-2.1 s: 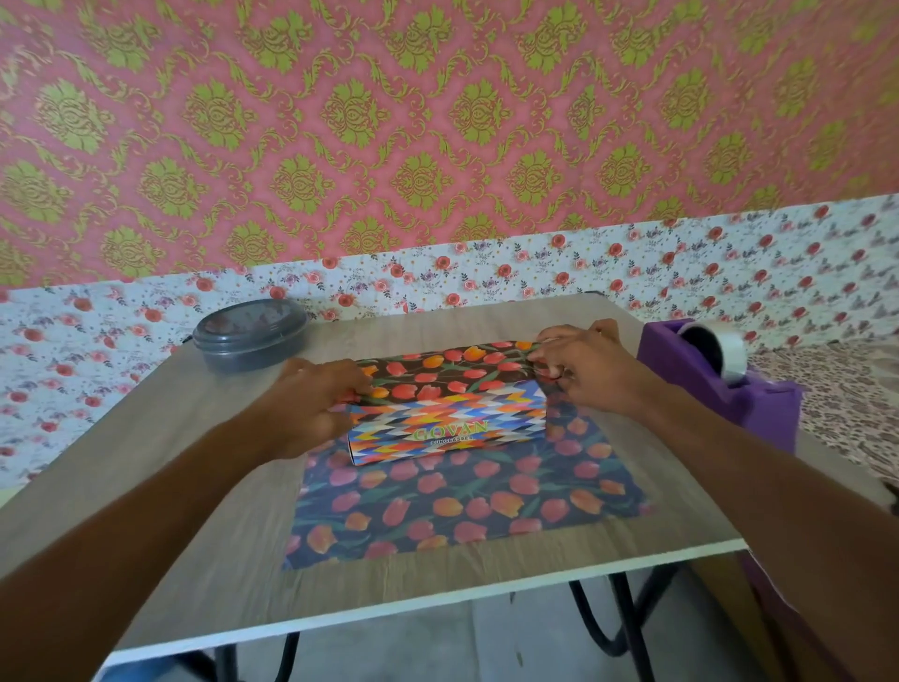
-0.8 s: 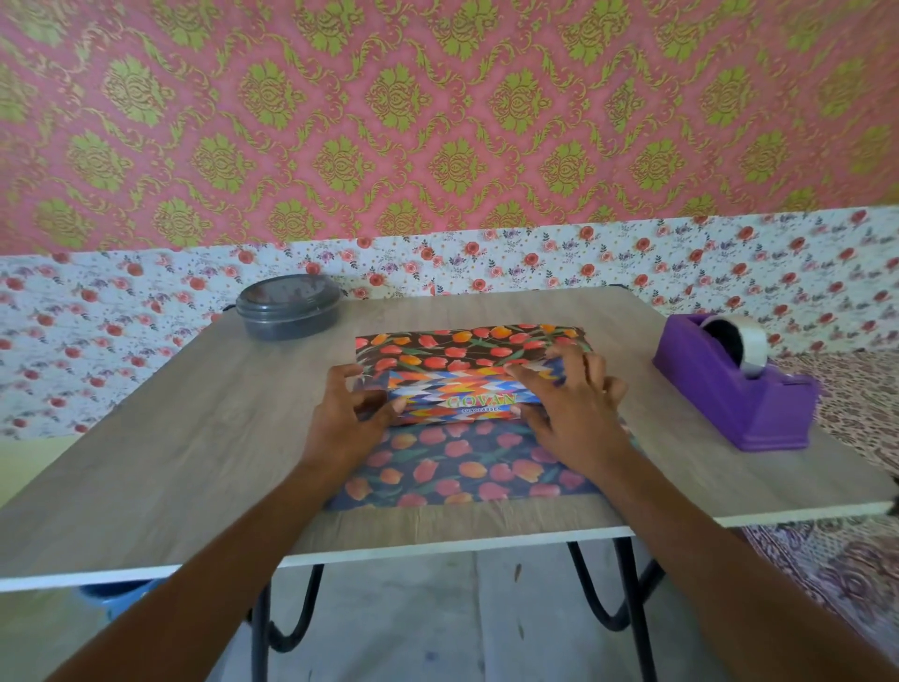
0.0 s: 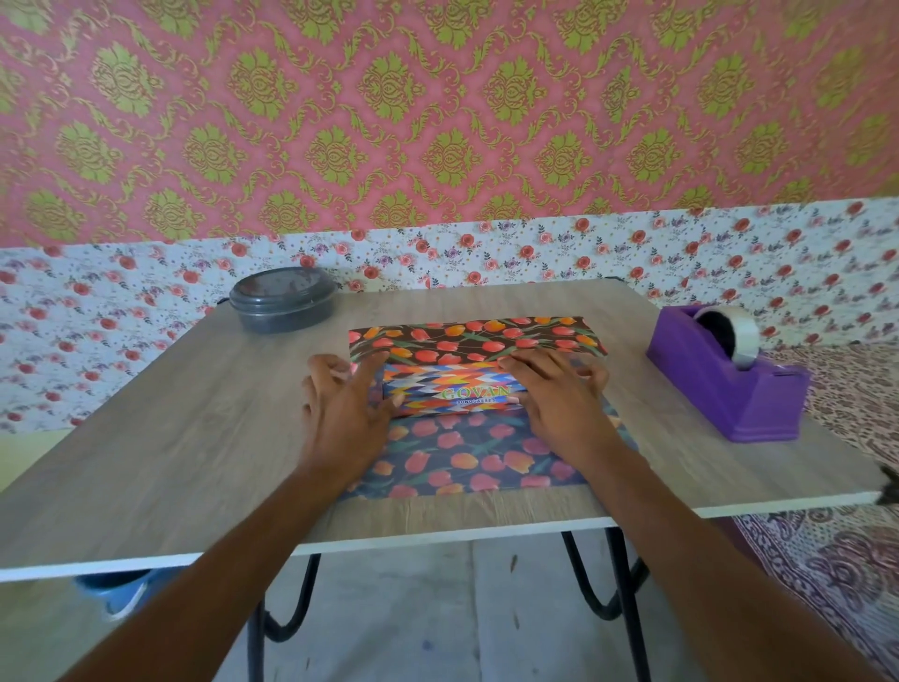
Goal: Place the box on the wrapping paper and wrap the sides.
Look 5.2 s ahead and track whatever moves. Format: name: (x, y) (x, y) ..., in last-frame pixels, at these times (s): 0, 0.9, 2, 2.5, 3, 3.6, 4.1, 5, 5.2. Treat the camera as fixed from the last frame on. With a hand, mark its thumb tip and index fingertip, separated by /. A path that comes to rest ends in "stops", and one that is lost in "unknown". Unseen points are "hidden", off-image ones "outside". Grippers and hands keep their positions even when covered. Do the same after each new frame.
multicoloured patterned box: (457, 388) (466, 390) (474, 393) (488, 396) (499, 392) (496, 392) stops
tulip-print wrapping paper: (466, 429) (471, 430) (473, 430) (476, 432) (487, 428) stops
purple tape dispenser: (726, 373) (726, 373) (726, 373) (726, 373) (726, 373) (716, 371) (695, 378) stops
left hand: (394, 395)/(383, 354) (414, 397)/(421, 370) (454, 373)/(437, 369) (496, 369)/(495, 367) (489, 381)/(505, 372) (480, 379)/(497, 379) (484, 372)/(500, 372) stops
right hand: (528, 392)/(505, 356) (516, 406)/(516, 364) (523, 393)/(524, 366) (525, 391)/(537, 363) (567, 357)/(570, 334) (718, 390)/(769, 381) (694, 366)/(725, 375) (694, 358)/(744, 379) (695, 354)/(745, 393)

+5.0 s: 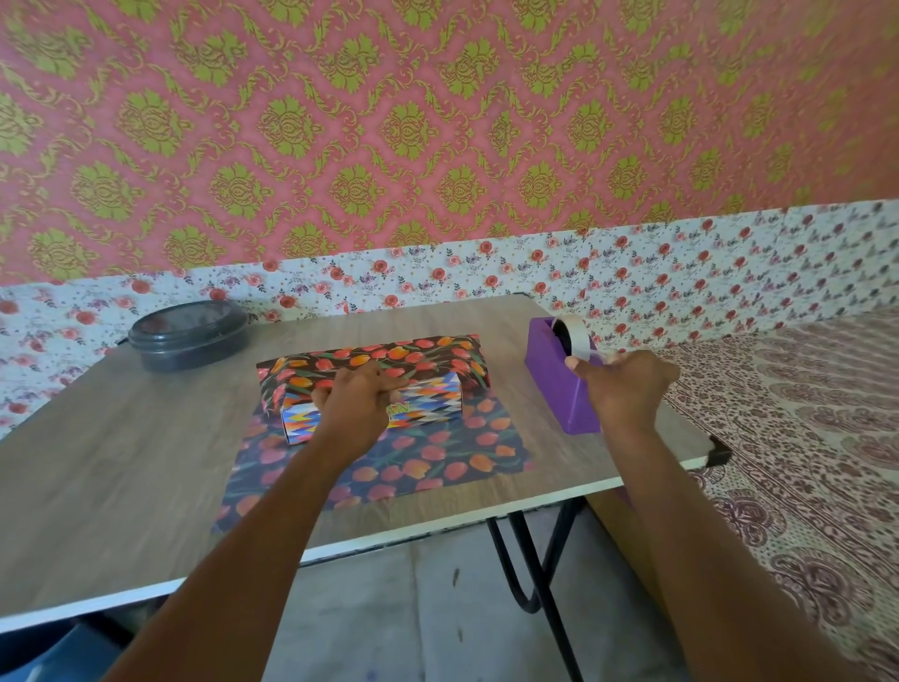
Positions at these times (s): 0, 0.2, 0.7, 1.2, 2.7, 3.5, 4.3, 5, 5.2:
strip of clear tape: hidden hidden (602, 380) (596, 407) (433, 371) (447, 375) hidden hidden hidden
right hand: (561, 359)/(601, 373) (560, 356)/(600, 385) (609, 382)/(608, 398) (593, 403)/(590, 413) (438, 375)/(451, 363) (449, 384)/(462, 383) (450, 371)/(462, 380) (555, 362)/(594, 373) (559, 374)/(593, 368)

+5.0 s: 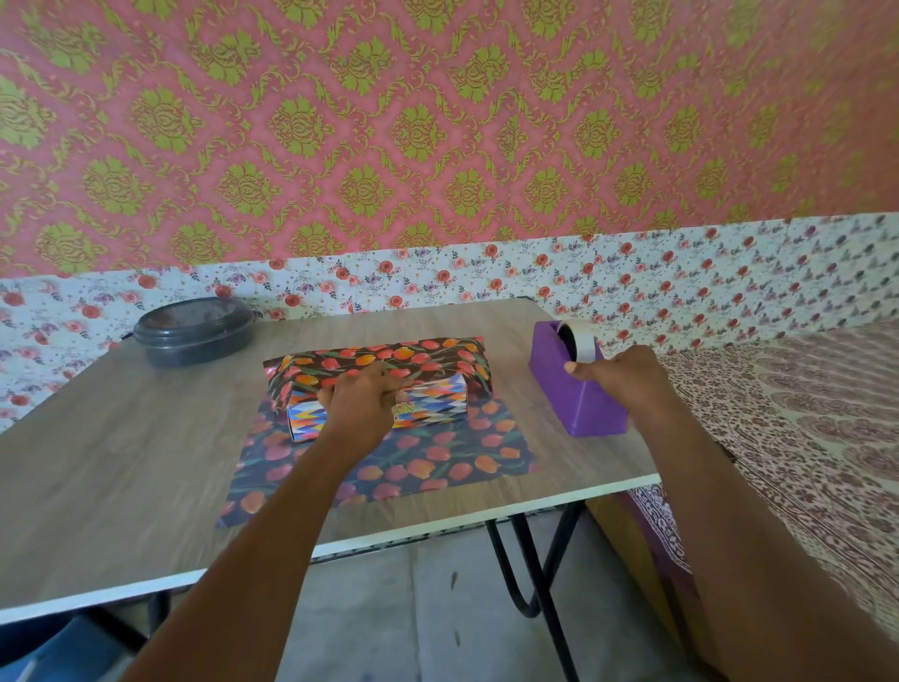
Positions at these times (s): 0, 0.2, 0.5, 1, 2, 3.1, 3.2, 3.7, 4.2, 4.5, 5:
strip of clear tape: hidden hidden hidden hidden (603, 356) (593, 347) (593, 347) (593, 357) (598, 366) (604, 392) (567, 393)
right hand: (562, 365)/(600, 376) (565, 377)/(599, 372) (561, 377)/(594, 368) (550, 369)/(590, 360) (616, 349)/(625, 363) (590, 348)/(595, 341) (589, 351)/(601, 341) (603, 363)/(613, 345) (608, 380)/(628, 367) (599, 395)/(633, 394) (563, 395)/(590, 384)

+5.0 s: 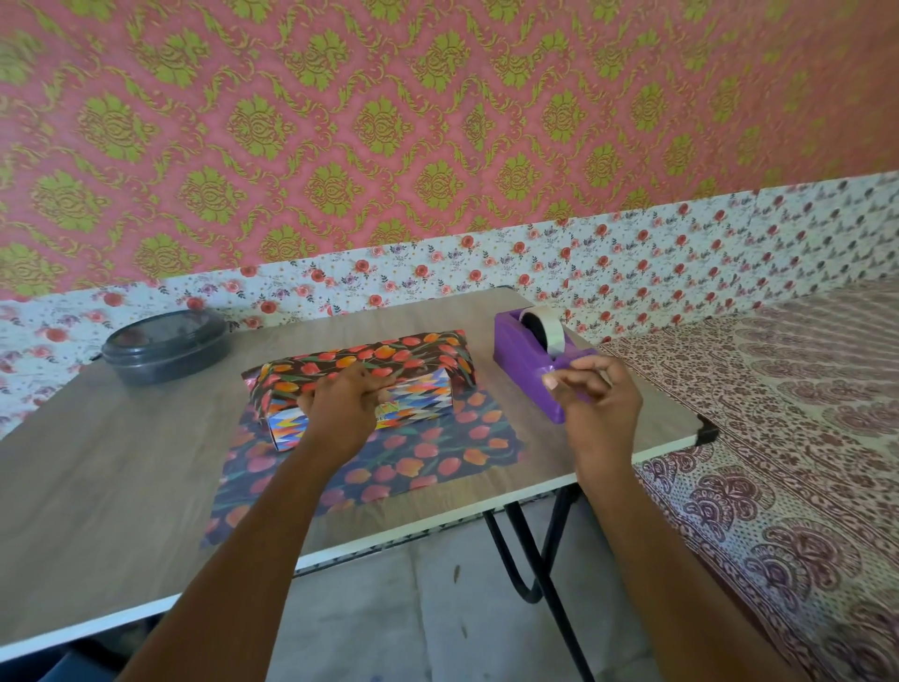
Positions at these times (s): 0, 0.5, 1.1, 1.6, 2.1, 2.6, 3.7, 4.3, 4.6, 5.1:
multicoloured patterned box: (386, 405) (388, 405) (376, 411) (369, 412) (371, 412) (369, 412) (372, 410) (378, 407) (333, 417) (363, 410)
tulip-print wrapping paper: (377, 443) (381, 445) (372, 445) (368, 446) (367, 446) (367, 447) (369, 445) (379, 443) (336, 453) (354, 448)
purple tape dispenser: (538, 364) (538, 364) (538, 364) (538, 364) (538, 364) (538, 364) (538, 364) (538, 364) (538, 364) (557, 367)
strip of clear tape: (551, 378) (421, 350) (387, 362) (385, 365) (383, 373) hidden hidden hidden hidden hidden
left hand: (376, 385)/(389, 380) (378, 383)/(388, 369) (364, 401)/(359, 396) (350, 398)/(357, 378) (345, 398)/(356, 391) (349, 400)/(357, 390) (352, 398)/(362, 389) (360, 407)/(366, 389) (405, 397)/(404, 380) (578, 381)/(551, 369)
right hand: (547, 381)/(573, 367) (418, 348)/(448, 277) (395, 360)/(412, 295) (396, 368)/(397, 307) (390, 372)/(395, 317) (380, 372)/(382, 308) (390, 374)/(430, 306) (468, 347)/(483, 337) (580, 331)/(592, 335) (560, 341)/(565, 347)

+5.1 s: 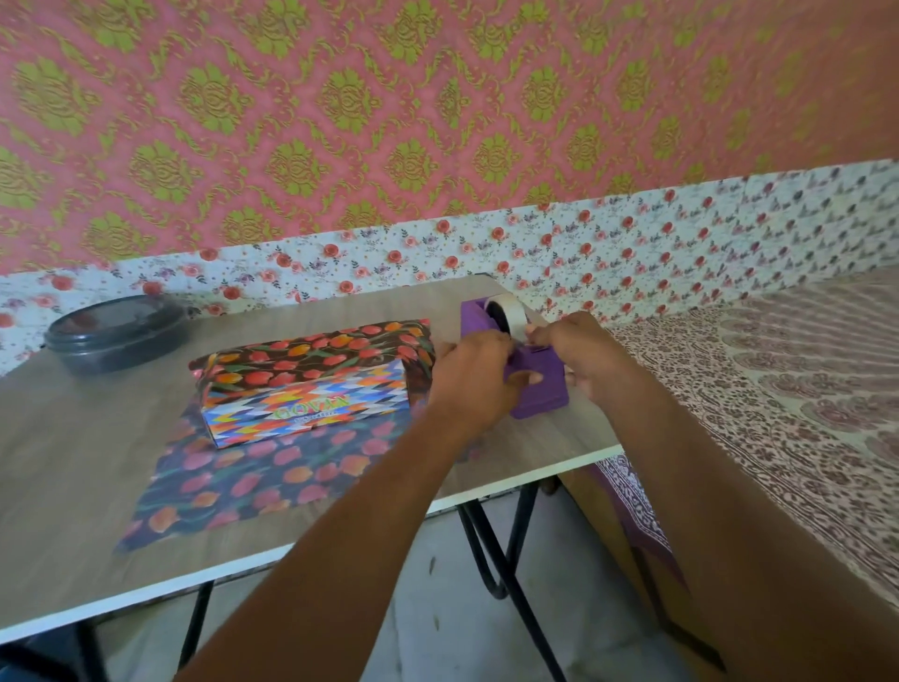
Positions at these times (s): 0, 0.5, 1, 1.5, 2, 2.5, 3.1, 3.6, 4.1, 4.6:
multicoloured patterned box: (306, 404) (306, 404) (272, 412) (294, 408) (283, 412) (283, 411) (281, 412) (290, 412) (292, 411) (296, 408)
tulip-print wrapping paper: (295, 444) (295, 444) (335, 447) (312, 442) (305, 445) stops
strip of clear tape: (532, 332) (560, 395) (468, 378) (265, 361) (275, 375) (263, 382) hidden hidden hidden hidden
left hand: (537, 374)/(511, 361) (532, 397)/(508, 352) (380, 365)/(376, 348) (237, 410)/(243, 386) (219, 409)/(221, 399) (218, 410)/(221, 400) (216, 408)/(222, 394) (224, 425)/(235, 374) (220, 418)/(239, 383) (246, 520)/(253, 487)
right hand: (521, 331)/(529, 338) (566, 401)/(571, 412) (465, 385)/(459, 377) (257, 355)/(274, 314) (255, 369)/(283, 362) (267, 384)/(274, 385) (257, 389)/(264, 391) (293, 385)/(295, 384) (279, 359)/(291, 357) (357, 495)/(355, 456)

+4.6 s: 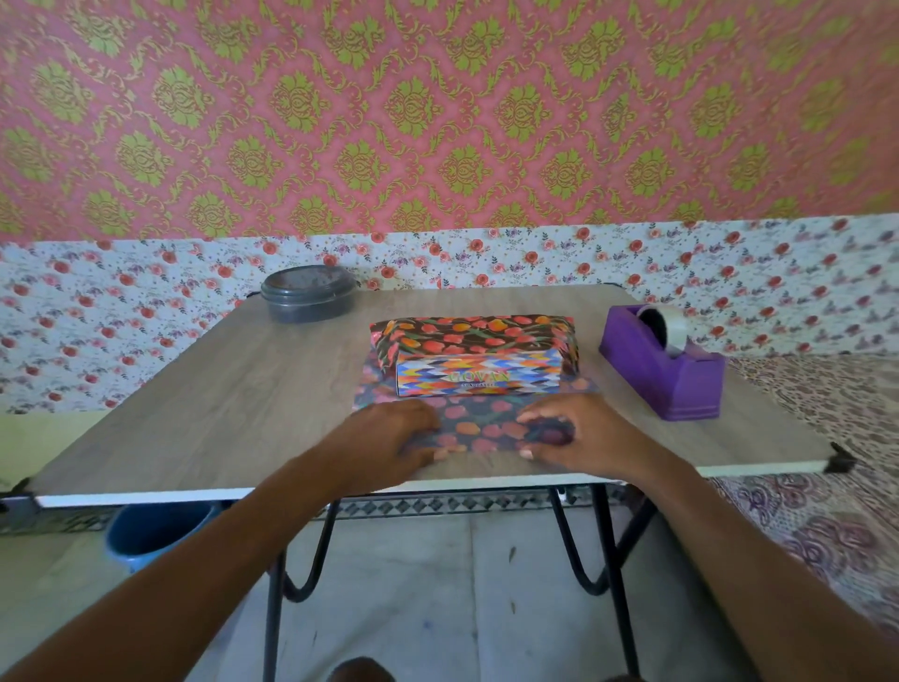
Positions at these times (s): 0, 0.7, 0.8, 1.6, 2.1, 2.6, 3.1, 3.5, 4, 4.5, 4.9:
tulip-print wrapping paper: (478, 404) (482, 400) (481, 397) (481, 356) (477, 358) (470, 355) (467, 354) (477, 353) stops
left hand: (442, 452)/(438, 430) (424, 401)/(420, 399) (423, 390)/(416, 389) (428, 318)/(426, 323) (430, 343)/(416, 345) (417, 345)/(386, 346) (394, 328)/(388, 331) (445, 342)/(448, 341) (443, 330)/(439, 339) (443, 344)/(437, 347) (444, 347)/(432, 346)
right hand: (522, 453)/(519, 422) (551, 440)/(543, 422) (563, 418)/(554, 407) (551, 324)/(540, 324) (532, 345)/(538, 332) (532, 346)/(543, 336) (528, 348)/(542, 338) (531, 336)/(556, 331) (550, 339)/(573, 323) (575, 339)/(584, 337) (546, 319)/(551, 318)

